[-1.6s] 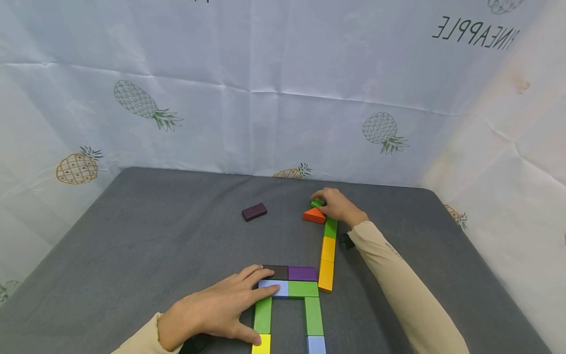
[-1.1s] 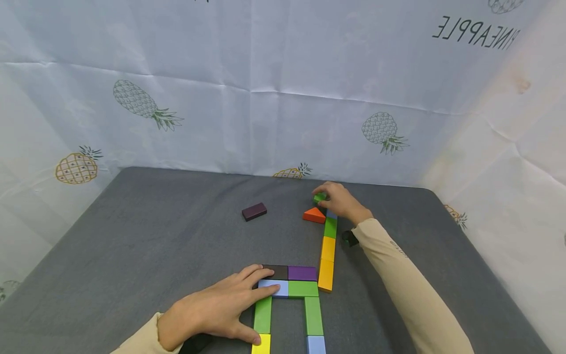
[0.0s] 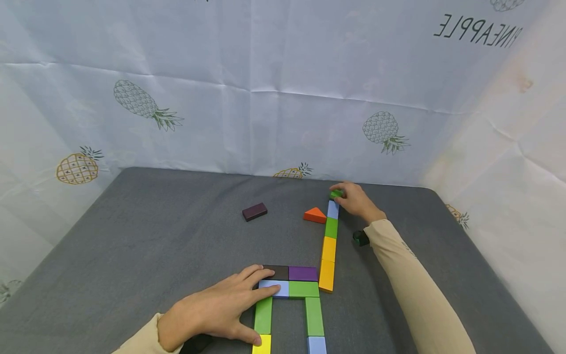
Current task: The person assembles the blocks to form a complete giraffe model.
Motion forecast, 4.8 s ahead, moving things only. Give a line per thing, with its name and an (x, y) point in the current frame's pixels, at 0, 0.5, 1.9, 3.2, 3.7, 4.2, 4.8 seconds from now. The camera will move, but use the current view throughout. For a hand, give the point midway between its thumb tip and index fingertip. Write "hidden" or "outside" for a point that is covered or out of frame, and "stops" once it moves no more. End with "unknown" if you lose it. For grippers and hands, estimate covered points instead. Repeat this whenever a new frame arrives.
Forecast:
red-orange triangular block: (315, 215) (315, 215) (315, 215) (314, 213) (314, 211) (318, 206) (329, 200)
right hand: (334, 195) (333, 198) (326, 201) (311, 217) (309, 215) (315, 209) (326, 204)

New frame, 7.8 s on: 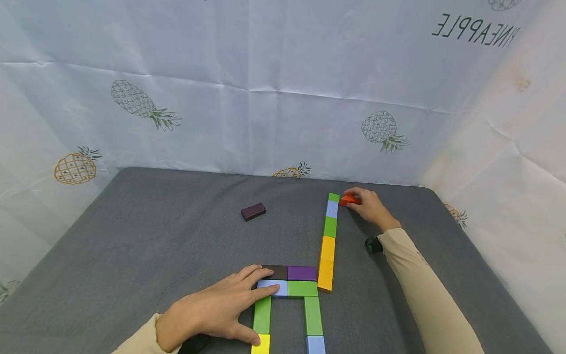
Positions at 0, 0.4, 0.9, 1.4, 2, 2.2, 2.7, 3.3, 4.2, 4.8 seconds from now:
right hand: (348, 200) (347, 201) (348, 199) (346, 201) (338, 214) (335, 219) (327, 234) (313, 260) (304, 297) (305, 297)

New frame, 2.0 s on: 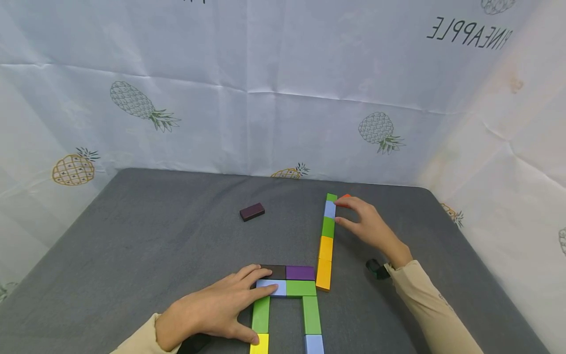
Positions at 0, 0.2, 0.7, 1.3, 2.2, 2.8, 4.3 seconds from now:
left hand: (269, 320) (270, 319) (270, 318) (270, 318) (272, 311) (257, 261) (257, 214)
right hand: (336, 214) (333, 218) (325, 234) (311, 259) (303, 296) stops

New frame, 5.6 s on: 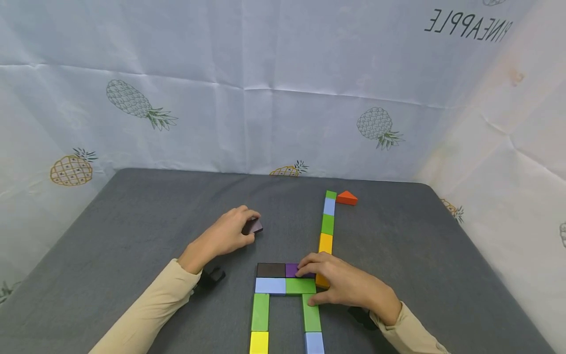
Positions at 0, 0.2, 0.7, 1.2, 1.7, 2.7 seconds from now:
dark purple rectangular block: (253, 226) (252, 231) (248, 240) (243, 254) (242, 265) (244, 267)
left hand: (255, 228) (255, 233) (249, 243) (244, 259) (243, 271) (248, 275)

